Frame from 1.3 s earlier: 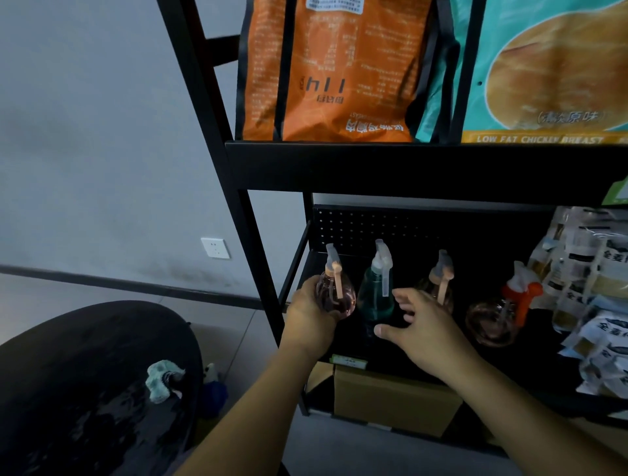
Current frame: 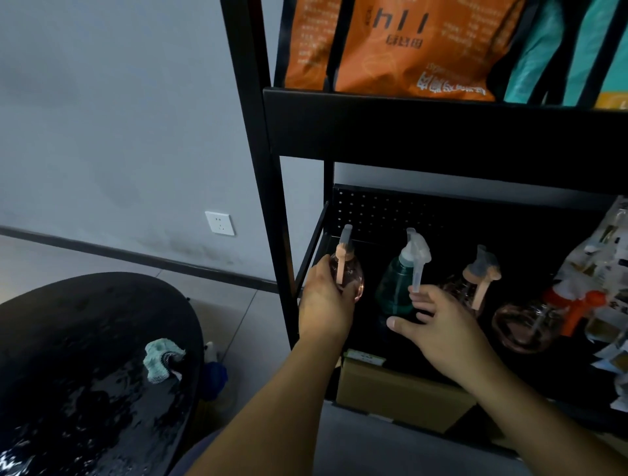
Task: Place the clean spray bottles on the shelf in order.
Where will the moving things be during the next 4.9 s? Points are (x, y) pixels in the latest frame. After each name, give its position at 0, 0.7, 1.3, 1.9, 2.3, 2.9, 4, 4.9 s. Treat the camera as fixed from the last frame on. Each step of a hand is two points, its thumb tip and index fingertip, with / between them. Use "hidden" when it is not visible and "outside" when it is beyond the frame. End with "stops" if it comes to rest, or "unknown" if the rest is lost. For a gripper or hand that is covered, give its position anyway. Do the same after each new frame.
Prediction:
green spray bottle with white trigger: (400, 282) (400, 282) (400, 280) (398, 280) (391, 279) (382, 278) stops
left hand: (352, 281)/(340, 258) (351, 280)/(332, 250) (363, 297)/(343, 268) (359, 292)/(338, 263) (358, 290)/(342, 267) (357, 289)/(342, 269) (356, 291)/(339, 267) (436, 357)/(405, 308)
right hand: (390, 320)/(408, 286) (394, 319)/(415, 285) (396, 294)/(422, 259) (395, 292)/(413, 267) (387, 292)/(407, 268) (378, 292)/(395, 267) (377, 298)/(398, 265) (486, 372)/(514, 329)

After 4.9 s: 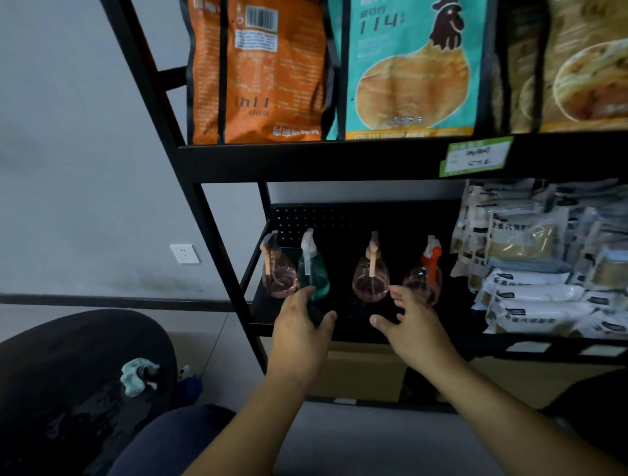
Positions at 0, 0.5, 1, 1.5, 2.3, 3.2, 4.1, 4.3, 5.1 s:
pink spray bottle with peach trigger: (371, 275) (371, 275) (371, 271) (371, 270) (357, 267) (349, 268) stops
round spray bottle with red trigger: (425, 278) (425, 278) (422, 280) (417, 279) (417, 278) (415, 279) (415, 278) (410, 277) (384, 273)
left hand: (332, 307)/(311, 279) (367, 297)/(346, 274) (378, 290)/(351, 263) (380, 279)/(360, 255) (366, 274)/(345, 250) (359, 278)/(337, 255) (357, 283)/(337, 254) (360, 285)/(337, 256) (360, 288)/(339, 258)
right hand: (372, 315)/(393, 284) (426, 303)/(448, 282) (417, 290)/(435, 272) (411, 290)/(428, 270) (412, 292)/(425, 270) (413, 291)/(426, 269) (412, 291)/(426, 267) (406, 288)/(420, 263) (382, 284)/(390, 259)

